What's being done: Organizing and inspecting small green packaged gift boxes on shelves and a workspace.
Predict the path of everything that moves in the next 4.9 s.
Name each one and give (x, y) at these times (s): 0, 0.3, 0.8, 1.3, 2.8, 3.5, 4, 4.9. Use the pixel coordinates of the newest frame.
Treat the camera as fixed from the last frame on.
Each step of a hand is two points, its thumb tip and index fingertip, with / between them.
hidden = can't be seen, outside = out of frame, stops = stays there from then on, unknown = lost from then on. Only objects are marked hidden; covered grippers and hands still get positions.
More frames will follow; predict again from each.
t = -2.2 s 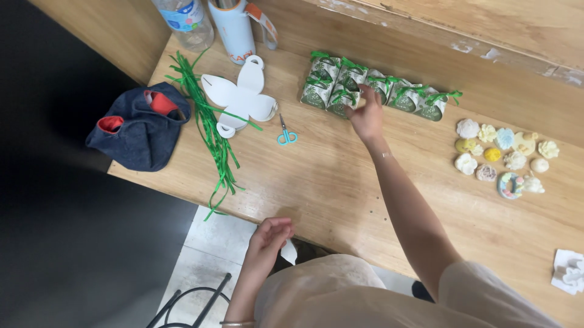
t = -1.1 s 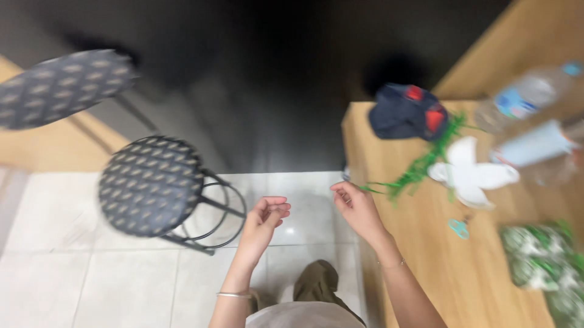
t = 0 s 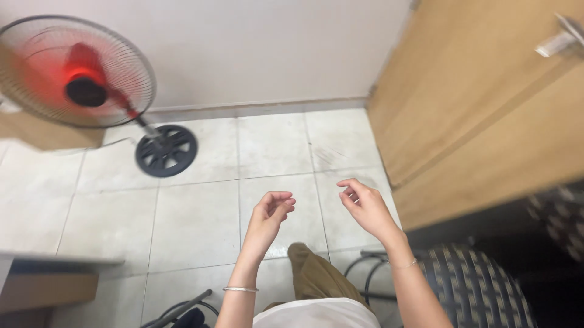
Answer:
left hand: (288, 202)/(291, 195) (228, 167)/(229, 162) (88, 167)/(91, 166) outside outside outside outside outside
right hand: (340, 195)/(339, 186) (271, 137)/(267, 131) (119, 120)/(115, 120) outside outside outside outside outside

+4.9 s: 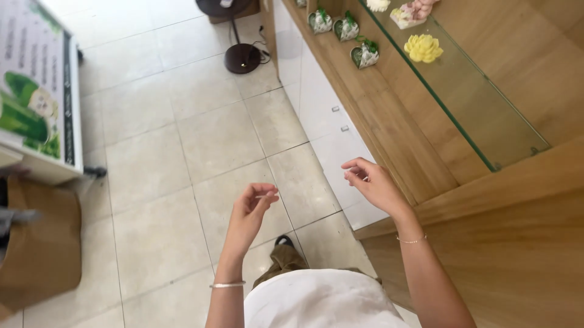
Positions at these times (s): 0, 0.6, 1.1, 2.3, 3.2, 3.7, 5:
green and white gift box with ribbon: (365, 56) (365, 56) (357, 58) (311, 3) (320, 6) outside (315, 42)
left hand: (269, 194)/(274, 190) (269, 58)/(269, 62) (276, 41)/(279, 41) outside outside/(322, 9) (291, 3)/outside (306, 44)/(316, 55)
right hand: (347, 175)/(343, 170) (352, 76)/(353, 74) (365, 53)/(371, 48) outside (313, 1)/(324, 12) outside/(338, 14) (279, 23)/(301, 22)

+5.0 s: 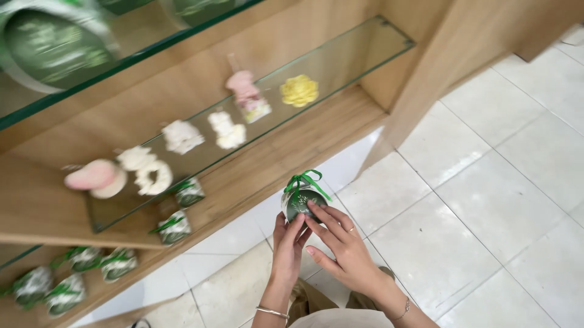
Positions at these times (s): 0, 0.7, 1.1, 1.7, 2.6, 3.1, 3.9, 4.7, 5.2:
green and white gift box with ribbon: (304, 202) outside outside outside outside outside outside outside outside
left hand: (299, 216)/(295, 206) (581, 176)/(559, 170) outside outside outside outside outside outside outside
right hand: (307, 250)/(305, 217) outside outside outside outside outside outside outside outside

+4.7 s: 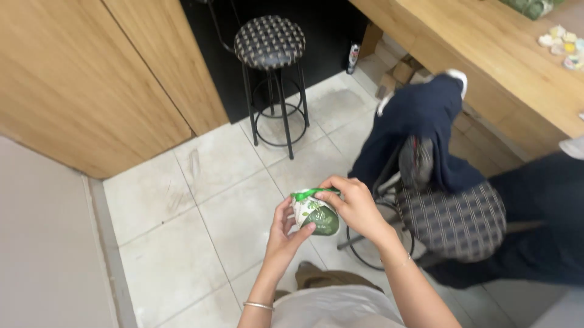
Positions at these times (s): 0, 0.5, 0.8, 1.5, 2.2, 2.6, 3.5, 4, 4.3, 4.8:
green and white gift box with ribbon: (316, 212) (315, 91) (335, 39) outside outside outside outside outside stops
left hand: (314, 225)/(292, 194) (310, 99)/(305, 93) (326, 45)/(327, 45) outside outside outside outside outside outside outside
right hand: (319, 194)/(321, 192) (322, 78)/(324, 77) (345, 38)/(348, 37) outside outside (502, 2)/outside (492, 9)/(514, 1) (494, 1)/outside outside outside

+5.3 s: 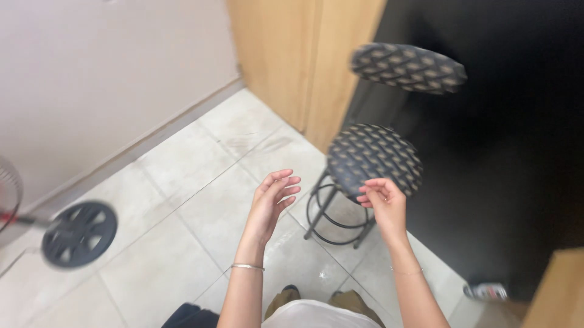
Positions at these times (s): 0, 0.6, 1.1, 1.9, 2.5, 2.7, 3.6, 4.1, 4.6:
left hand: (283, 179)/(290, 173) (161, 162)/(166, 156) (47, 209)/(51, 203) outside outside outside unknown
right hand: (369, 188)/(366, 183) (221, 122)/(218, 121) (103, 145)/(99, 147) outside outside outside outside unknown

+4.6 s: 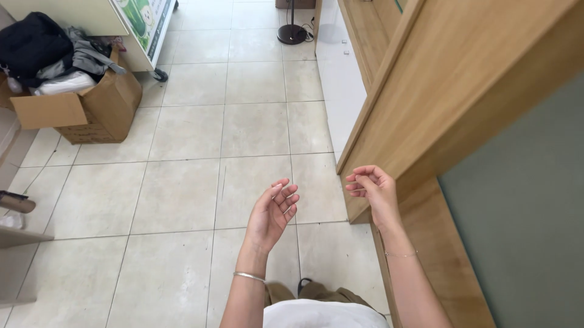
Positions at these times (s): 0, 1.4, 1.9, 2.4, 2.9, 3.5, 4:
left hand: (278, 186)/(286, 181) outside outside outside outside outside outside
right hand: (360, 173)/(355, 171) outside outside outside outside outside outside

